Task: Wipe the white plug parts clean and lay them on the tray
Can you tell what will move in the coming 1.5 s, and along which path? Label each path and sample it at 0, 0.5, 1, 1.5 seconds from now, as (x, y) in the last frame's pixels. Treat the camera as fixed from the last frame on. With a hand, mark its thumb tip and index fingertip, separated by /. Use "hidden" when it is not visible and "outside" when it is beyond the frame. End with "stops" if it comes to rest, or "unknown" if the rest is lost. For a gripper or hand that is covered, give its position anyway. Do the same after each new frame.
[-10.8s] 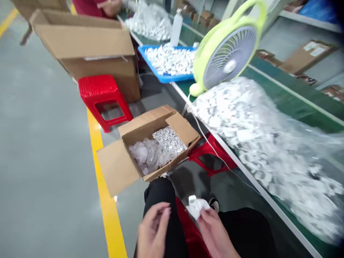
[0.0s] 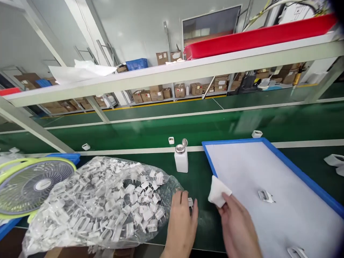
white wiping cloth: (218, 191) (207, 202) (209, 212) (197, 234)
white plug part: (190, 203) (188, 206) (192, 218) (190, 216)
left hand: (190, 199)/(191, 194) (187, 208)/(187, 203) (187, 224)/(195, 212) (183, 226)/(196, 217)
right hand: (221, 191)/(217, 187) (211, 203)/(204, 201) (212, 218)/(205, 210) (200, 250)/(189, 228)

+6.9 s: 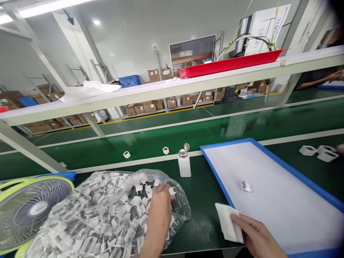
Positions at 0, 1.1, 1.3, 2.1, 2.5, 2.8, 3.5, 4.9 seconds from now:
white wiping cloth: (229, 221) (207, 220) (204, 211) (209, 212) (213, 213) (207, 223) (211, 225) hidden
white plug part: (171, 191) (199, 216) (198, 213) (197, 207) (197, 210) (195, 214) (190, 214) hidden
left hand: (168, 197)/(176, 189) (193, 215)/(206, 210) (194, 216)/(207, 211) (200, 214)/(202, 211) (207, 218)/(200, 206) (205, 220)/(202, 212) (195, 219)/(192, 211) (280, 198)/(270, 171)
right hand: (229, 217)/(225, 217) (209, 232)/(197, 211) (208, 223)/(197, 208) unknown

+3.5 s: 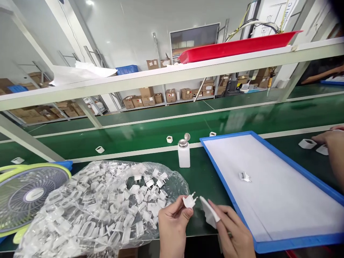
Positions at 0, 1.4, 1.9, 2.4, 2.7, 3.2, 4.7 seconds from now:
white wiping cloth: (209, 211) hidden hidden (238, 210) (221, 201) (207, 204) (241, 218)
white plug part: (189, 201) hidden (254, 162) stops
white plug part: hidden hidden hidden (193, 189) (201, 198) (201, 199) (206, 213)
left hand: (194, 205)/(191, 198) (278, 186)/(269, 161) (166, 183)/(168, 179) (191, 190)/(190, 194) (198, 201)/(197, 183) (192, 203)/(204, 194) (208, 214)/(210, 215)

